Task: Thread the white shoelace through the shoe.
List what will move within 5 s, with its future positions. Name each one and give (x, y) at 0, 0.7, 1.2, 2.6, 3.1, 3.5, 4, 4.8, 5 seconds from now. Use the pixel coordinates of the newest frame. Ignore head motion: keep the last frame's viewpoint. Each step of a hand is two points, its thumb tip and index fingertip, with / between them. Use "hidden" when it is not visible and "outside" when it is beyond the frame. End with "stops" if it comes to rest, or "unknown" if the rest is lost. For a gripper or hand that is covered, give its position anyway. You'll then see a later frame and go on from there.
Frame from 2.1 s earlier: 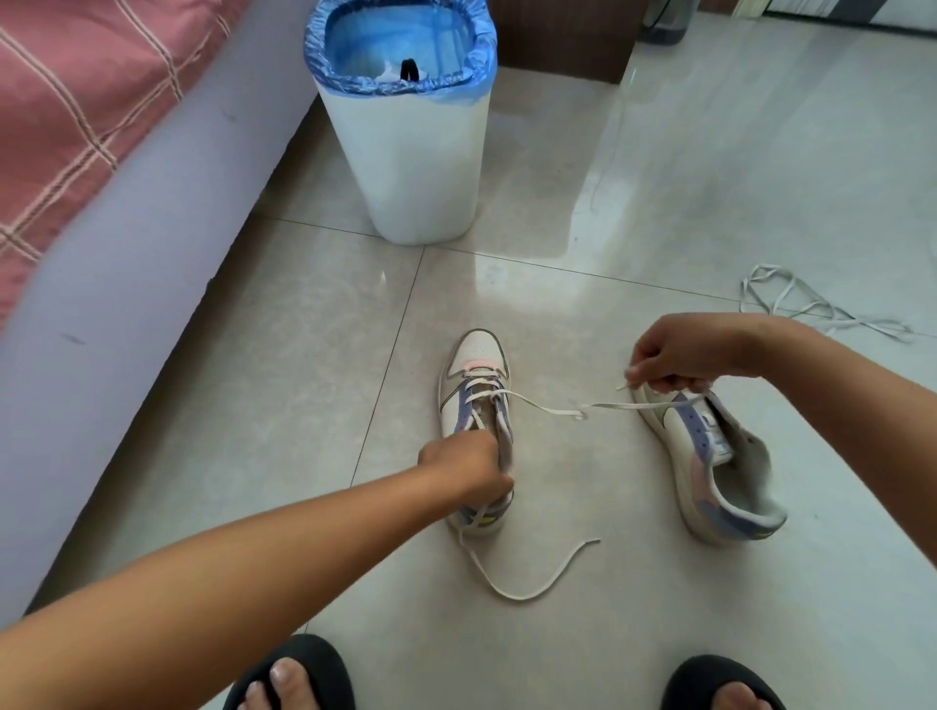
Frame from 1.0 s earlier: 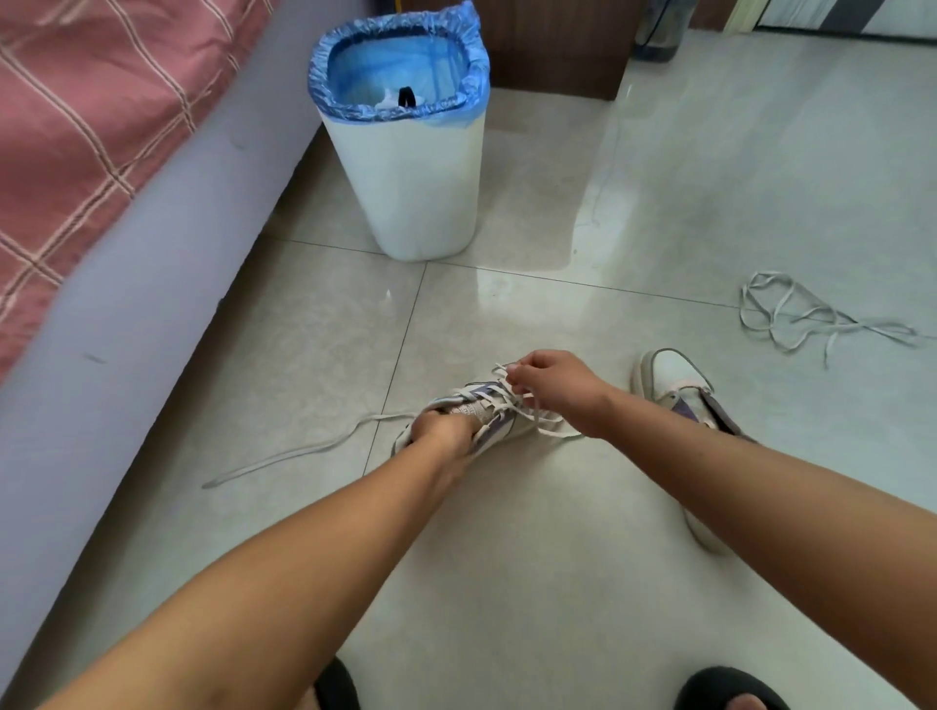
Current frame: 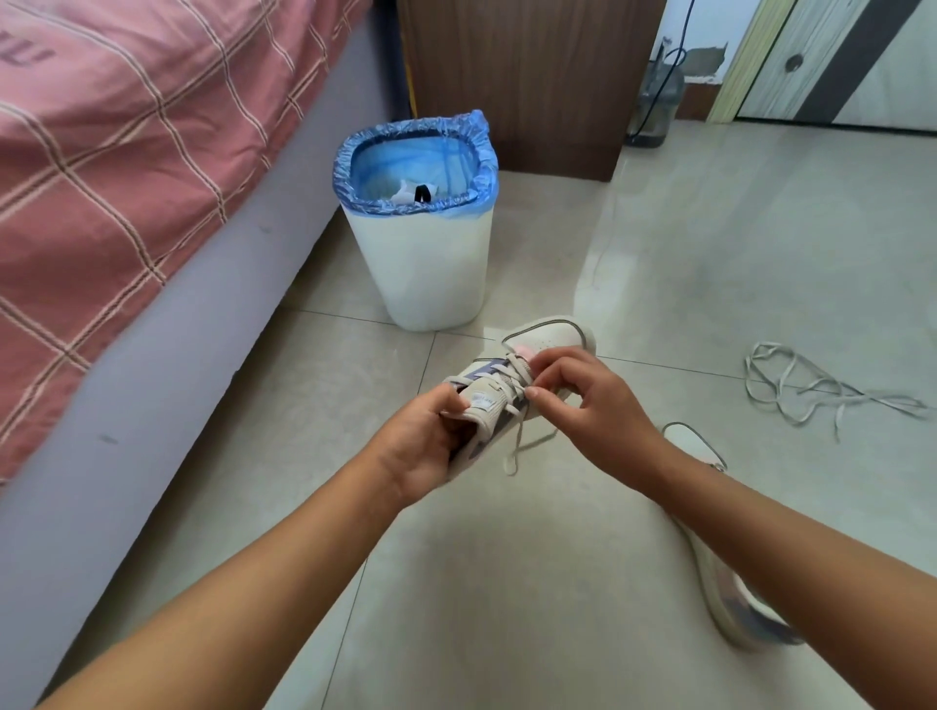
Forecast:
white and purple sneaker: (501, 386) (527, 331) (507, 375) (526, 501) (540, 493) (546, 483) (510, 463) (490, 538) (506, 526)
white shoelace: (514, 388) (536, 353) (549, 398) (524, 441) (532, 446) (535, 436) (494, 422) (461, 480) (467, 490)
left hand: (466, 412)/(495, 396) (487, 395)/(514, 346) (496, 386)/(533, 365) (473, 389)/(496, 408) (489, 372)/(498, 402) (505, 369)/(514, 406) (506, 446)/(520, 442) (464, 530)/(465, 511) (478, 518)/(466, 534)
right hand: (529, 392)/(539, 401) (547, 363)/(549, 366) (537, 371)/(533, 355) (563, 394)/(565, 383) (524, 422)/(537, 419) (532, 384)/(542, 372) (509, 483)/(521, 436) (521, 526)/(504, 513) (538, 496)/(534, 504)

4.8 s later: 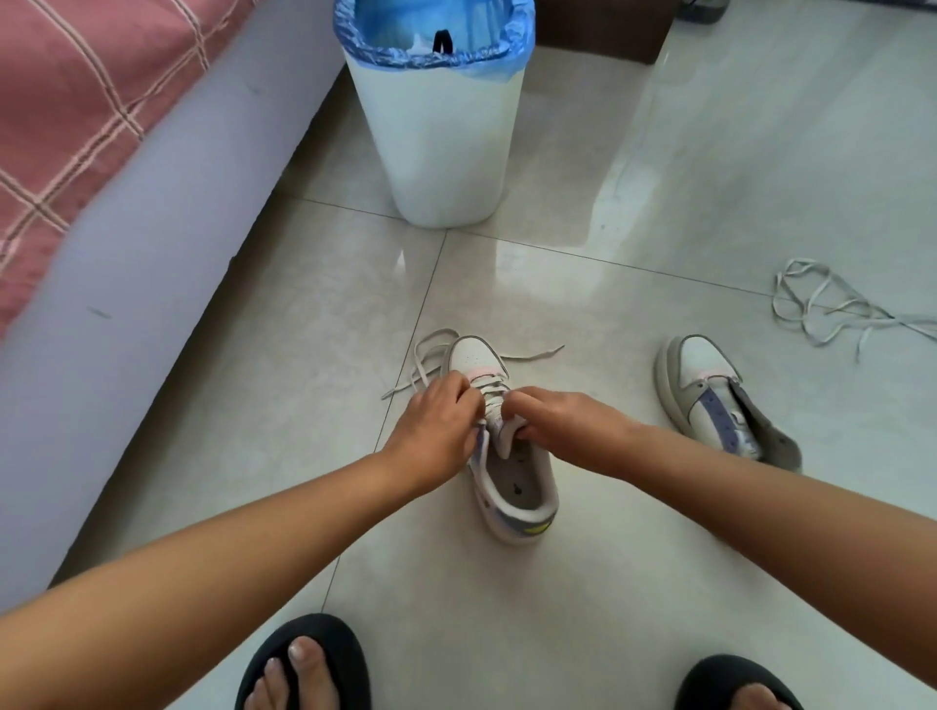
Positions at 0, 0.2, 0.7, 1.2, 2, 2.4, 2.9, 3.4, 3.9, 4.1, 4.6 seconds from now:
white and purple sneaker: (499, 436) (516, 425) (532, 421) (532, 421) (532, 421) (532, 421) (532, 421) (532, 421) (532, 421) (526, 419) (518, 410)
white shoelace: (471, 381) (478, 390) (473, 401) (520, 348) (547, 348) (513, 373) (531, 360) (531, 371) (491, 387) (480, 401) (500, 390)
left hand: (473, 428)/(474, 411) (488, 417)/(475, 432) (515, 369)/(509, 398) (517, 341)/(537, 329) (514, 383)/(518, 406) (548, 325)/(554, 338) (524, 384)/(524, 405) (483, 430)/(483, 433) (512, 332)/(516, 337) (478, 374)/(477, 387) (506, 352)/(520, 366)
right hand: (531, 427)/(514, 414) (551, 398)/(545, 407) (510, 414)/(507, 397) (543, 227)/(509, 250) (733, 170)/(683, 168) (556, 305)/(550, 360) (588, 261)/(573, 260) (607, 231)/(588, 235) (512, 308)/(512, 302) (547, 383)/(556, 399) (516, 383)/(533, 389)

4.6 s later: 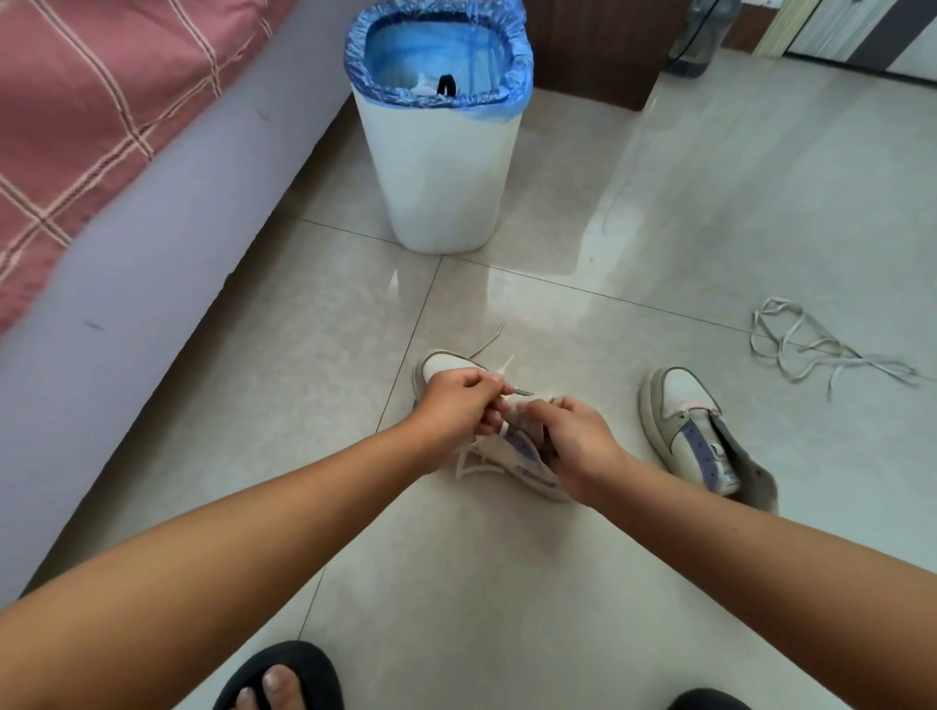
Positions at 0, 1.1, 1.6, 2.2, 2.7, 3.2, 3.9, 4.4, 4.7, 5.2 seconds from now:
white and purple sneaker: (508, 435) (507, 378) (504, 375) (507, 362) (506, 365) (509, 385) (530, 434) (527, 448) (520, 436) (495, 385)
white shoelace: (490, 414) (511, 356) (510, 355) (512, 345) (508, 345) (502, 395) (524, 391) (535, 406) (525, 384) (496, 356)
left hand: (497, 377)/(511, 391) (514, 383)/(518, 395) (502, 370)/(511, 382) (507, 360)/(516, 370) (512, 353)/(499, 362) (523, 354)/(521, 353) (353, 301)/(353, 289) (516, 377)/(493, 373) (485, 308)/(482, 292) (485, 391)/(474, 384)
right hand: (507, 408)/(522, 415) (544, 369)/(530, 365) (541, 365)/(528, 361) (545, 358)/(531, 352) (535, 368)/(548, 370) (538, 355)/(560, 369) (549, 344)/(558, 359) (541, 357)/(553, 373) (547, 352)/(553, 368) (520, 380)/(512, 375)

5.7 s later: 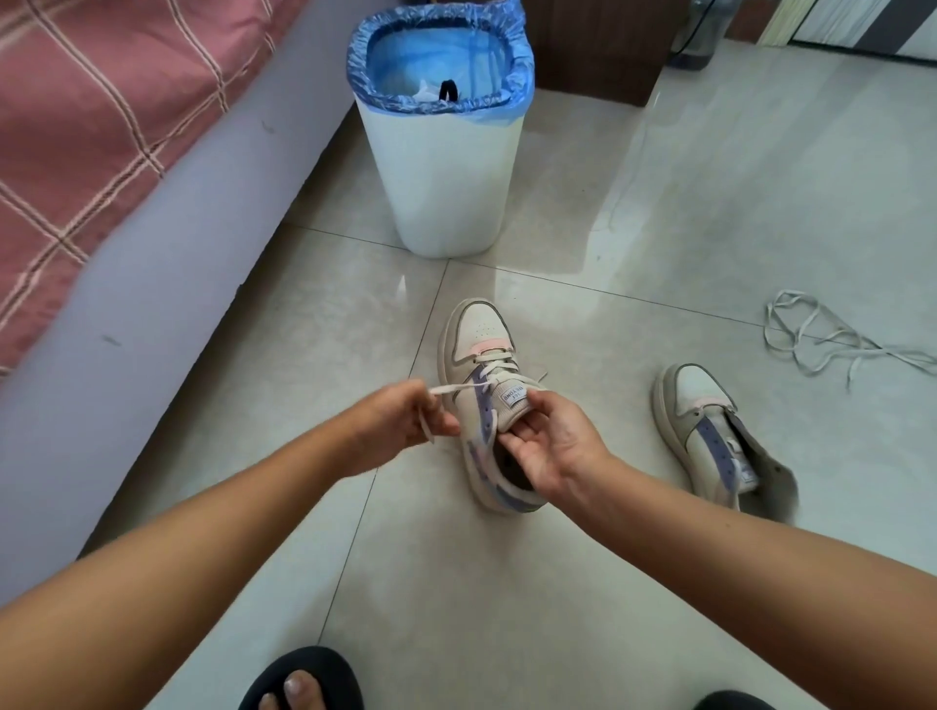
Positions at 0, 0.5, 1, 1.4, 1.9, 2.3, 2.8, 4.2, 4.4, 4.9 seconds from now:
white and purple sneaker: (492, 404) (483, 446) (487, 448) (474, 445) (462, 441) stops
white shoelace: (480, 381) (466, 414) (508, 405) (505, 410) (500, 417) (459, 401) (462, 403) (437, 385) (432, 392) (438, 400)
left hand: (442, 405)/(449, 419) (388, 434)/(387, 428) (463, 444)/(487, 427) (440, 476)/(475, 443) (457, 426)/(459, 429) (460, 431)/(442, 394) (456, 398)/(438, 416) (310, 421)/(312, 439) (258, 472)/(250, 491) (372, 411)/(378, 416)
right hand: (516, 396)/(506, 385) (534, 419)/(525, 424) (526, 377)/(532, 397) (553, 387)/(569, 399) (588, 435)/(595, 421) (458, 436)/(467, 392) (470, 405)/(484, 425) (484, 368)/(479, 373) (486, 369)/(482, 372) (435, 364)/(431, 345)

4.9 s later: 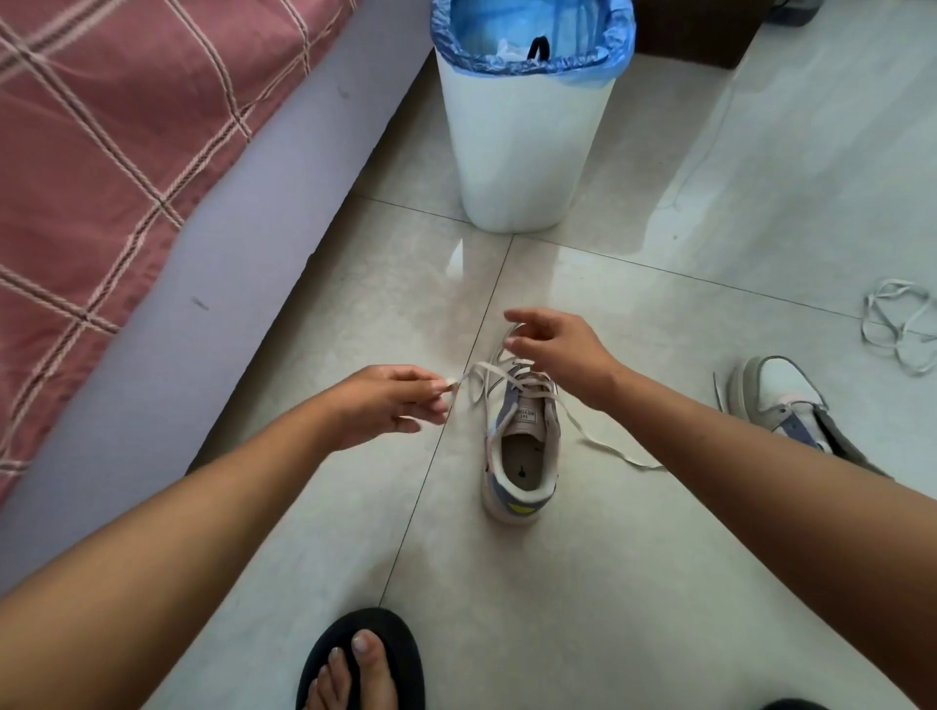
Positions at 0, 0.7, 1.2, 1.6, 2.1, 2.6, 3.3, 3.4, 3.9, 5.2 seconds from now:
white shoelace: (508, 379) (507, 374) (508, 373) (509, 374) (506, 375) (505, 377) (535, 423) (534, 409) (526, 382) (532, 394)
left hand: (442, 387)/(448, 392) (492, 375)/(490, 377) (501, 376)/(502, 386) (499, 378)/(504, 391) (504, 383)/(504, 397) (514, 427)/(498, 407) (505, 418)/(483, 414) (485, 388)/(472, 392) (511, 432)/(491, 404) (509, 427)/(493, 401)
right hand: (507, 342)/(501, 323) (516, 411)/(517, 399) (512, 414)/(518, 400) (512, 413)/(518, 400) (515, 410)/(518, 399) (521, 403)/(519, 403) (626, 591)/(613, 571) (563, 484)/(564, 463) (551, 491)/(551, 458) (551, 396)/(555, 401)

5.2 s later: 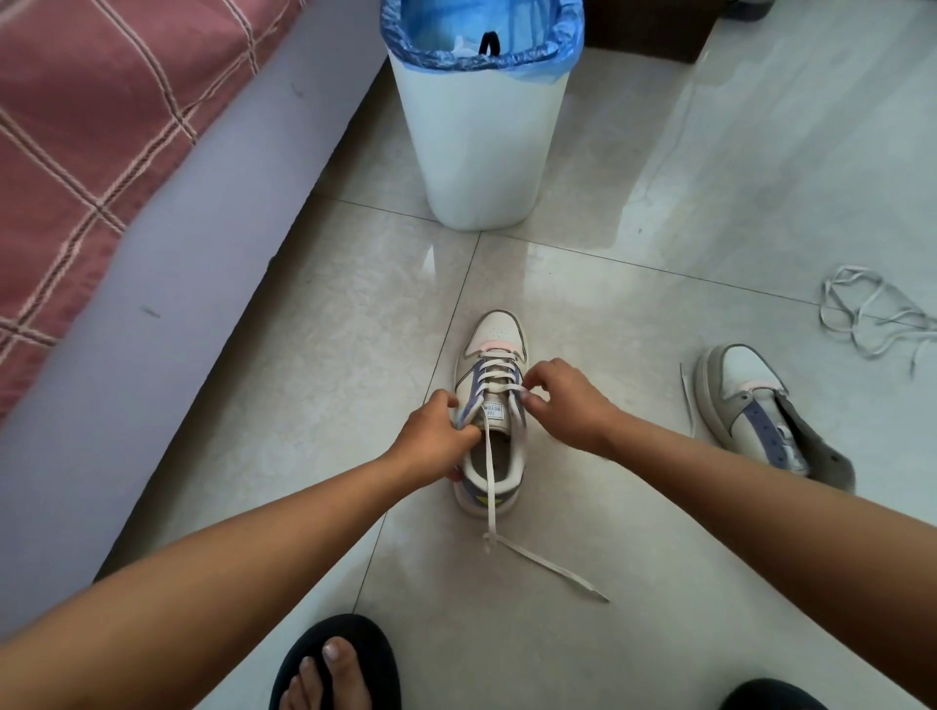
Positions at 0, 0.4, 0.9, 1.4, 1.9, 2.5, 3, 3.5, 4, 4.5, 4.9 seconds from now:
white shoelace: (501, 391) (511, 387) (541, 379) (533, 376) (522, 380) (511, 371) (520, 364) (538, 356) (509, 355) (485, 380) (483, 382)
left hand: (476, 425)/(461, 399) (477, 422)/(456, 397) (529, 371)/(530, 375) (516, 381)/(507, 397) (509, 383)/(510, 399) (499, 374)/(499, 390) (494, 369)/(495, 385) (490, 369)/(491, 385) (500, 355)/(498, 366) (462, 389)/(459, 391) (465, 394)/(463, 394)
right hand: (518, 391)/(523, 397) (539, 368)/(540, 393) (618, 356)/(616, 365) (761, 309)/(755, 317) (589, 386)/(580, 356) (581, 367)/(584, 373) (652, 335)/(658, 341) (741, 310)/(731, 323) (592, 377)/(588, 370) (513, 370)/(513, 359) (507, 375)/(509, 363)

